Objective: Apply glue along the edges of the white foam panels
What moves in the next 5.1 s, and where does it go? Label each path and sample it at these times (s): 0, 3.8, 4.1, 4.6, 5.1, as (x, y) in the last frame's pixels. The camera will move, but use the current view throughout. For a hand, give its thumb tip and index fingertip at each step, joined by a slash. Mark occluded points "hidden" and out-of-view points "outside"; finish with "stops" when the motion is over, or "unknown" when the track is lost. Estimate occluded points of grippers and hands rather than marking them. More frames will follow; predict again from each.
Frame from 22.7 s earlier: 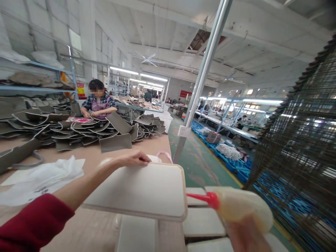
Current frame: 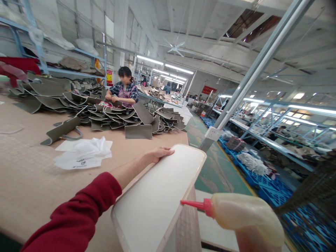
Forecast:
white foam panel: (159, 197) (178, 164) (189, 174) (188, 182) (170, 178)
left hand: (177, 153)/(178, 153) (156, 156)/(156, 152) (163, 172)/(167, 166) (191, 171)/(189, 163) (176, 164)/(174, 164)

